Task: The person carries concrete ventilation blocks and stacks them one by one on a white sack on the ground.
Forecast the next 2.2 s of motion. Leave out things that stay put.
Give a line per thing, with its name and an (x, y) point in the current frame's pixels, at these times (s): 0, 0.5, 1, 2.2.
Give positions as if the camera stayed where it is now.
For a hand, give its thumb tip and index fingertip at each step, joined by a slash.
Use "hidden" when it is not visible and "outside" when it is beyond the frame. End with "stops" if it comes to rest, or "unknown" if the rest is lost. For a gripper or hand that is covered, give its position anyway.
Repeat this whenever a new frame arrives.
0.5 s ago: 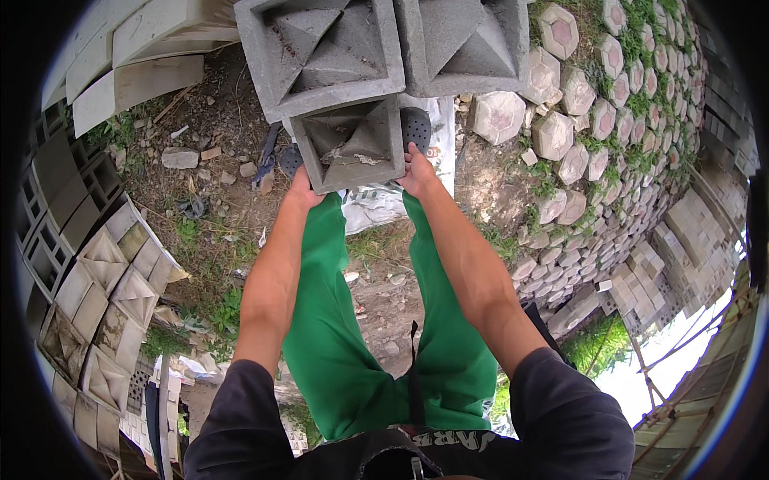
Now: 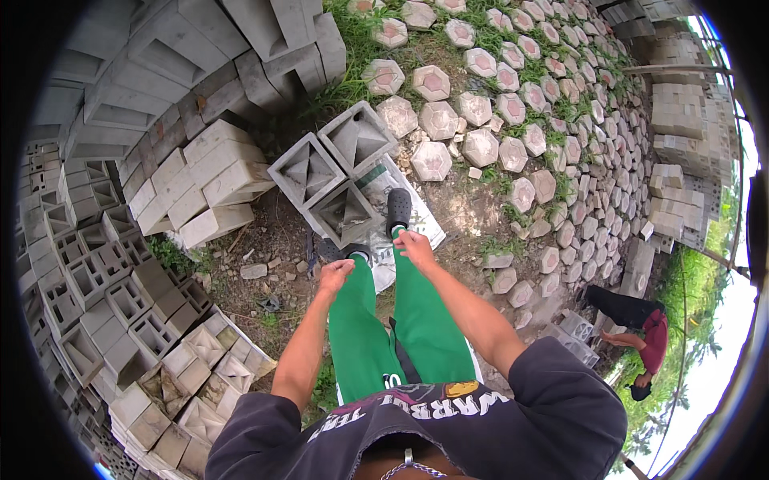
left hand: (351, 263)/(352, 261) (395, 270)/(381, 271) (486, 185)/(473, 185) outside
right hand: (400, 230)/(397, 241) (474, 242)/(473, 247) (550, 193)/(540, 204) (593, 49)/(590, 55)

